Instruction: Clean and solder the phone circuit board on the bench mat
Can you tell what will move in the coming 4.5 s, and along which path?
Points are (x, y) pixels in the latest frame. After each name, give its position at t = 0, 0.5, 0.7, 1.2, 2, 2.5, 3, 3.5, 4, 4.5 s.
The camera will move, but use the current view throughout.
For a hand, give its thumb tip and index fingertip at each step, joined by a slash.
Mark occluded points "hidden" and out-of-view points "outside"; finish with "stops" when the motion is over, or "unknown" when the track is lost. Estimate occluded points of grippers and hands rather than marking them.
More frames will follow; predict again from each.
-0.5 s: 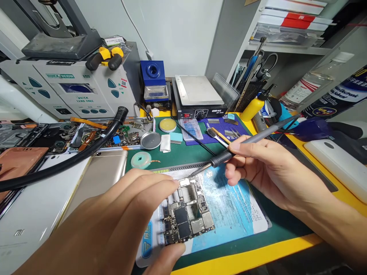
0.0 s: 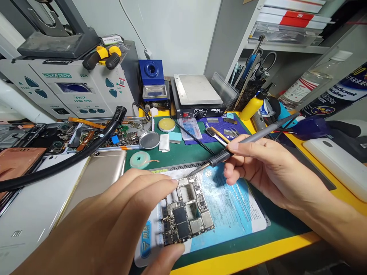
phone circuit board: (184, 217) (182, 223) stops
gray soldering iron: (237, 147) (236, 147) (237, 147) (250, 139) (267, 131) (268, 131) (256, 141) (253, 148) (246, 155) (255, 157)
right hand: (223, 144)/(237, 160) (225, 144)/(239, 159) (225, 143)/(238, 160) (231, 132)/(247, 147) (244, 124)/(255, 132) (245, 124)/(258, 135) (239, 135)/(240, 160) (225, 174)/(236, 165) (225, 165)/(228, 170) (226, 173)/(232, 176)

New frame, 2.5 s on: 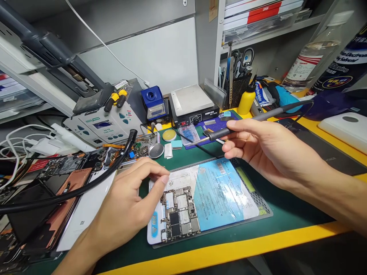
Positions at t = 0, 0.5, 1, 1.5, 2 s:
gray soldering iron: (240, 125) (222, 137) (218, 143) (213, 150) (224, 150)
left hand: (164, 175)/(167, 182) (163, 253)/(164, 198) (163, 232)/(168, 196) (164, 226)/(169, 193) (161, 228)/(167, 196)
right hand: (221, 123)/(229, 131) (203, 135)/(218, 155) (196, 167)/(214, 159) (196, 160)/(207, 164) (207, 167)/(212, 169)

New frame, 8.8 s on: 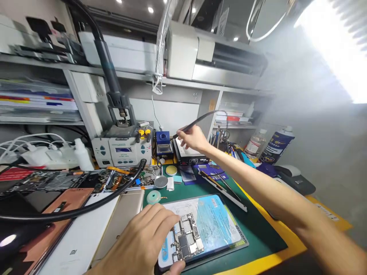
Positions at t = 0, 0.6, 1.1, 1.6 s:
gray soldering iron: (185, 131) (166, 133) (167, 141) (167, 141)
right hand: (173, 133)/(175, 132) (157, 137)/(161, 135) (186, 160)/(189, 161) (219, 183)/(221, 177)

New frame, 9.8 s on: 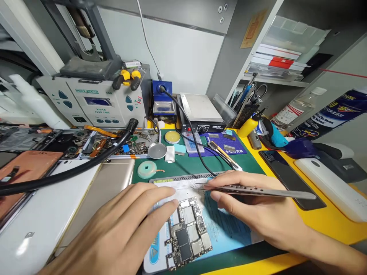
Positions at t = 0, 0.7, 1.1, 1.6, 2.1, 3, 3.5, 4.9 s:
phone circuit board: hidden (197, 233) (197, 233) (190, 233) (187, 231) (187, 234) (189, 223) (187, 237)
metal tweezers: (255, 191) (252, 180) (250, 179) (328, 145) (256, 143) (264, 184) hidden (244, 159)
right hand: (211, 191)/(207, 191) (210, 197)/(210, 180) (211, 201)/(211, 181) (251, 139)/(248, 142) (238, 155)/(243, 155) (230, 112)/(222, 124) (136, 115)/(148, 112) (241, 161)/(243, 158)

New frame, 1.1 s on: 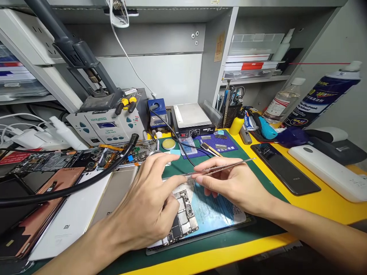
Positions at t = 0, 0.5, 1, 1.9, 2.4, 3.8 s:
phone circuit board: (183, 216) (178, 215) (179, 217) (178, 218) (182, 212) (176, 219)
metal tweezers: (221, 167) (263, 132) (240, 138) (222, 167) hidden (237, 155)
left hand: (168, 190)/(186, 181) (165, 217)/(171, 198) (158, 228)/(168, 202) (168, 236)/(171, 204) (184, 242)/(176, 204) (168, 226)/(176, 201)
right hand: (189, 187)/(194, 174) (219, 135)/(222, 138) (228, 151)/(234, 151) (189, 119)/(192, 127) (135, 130)/(145, 126) (232, 157)/(235, 154)

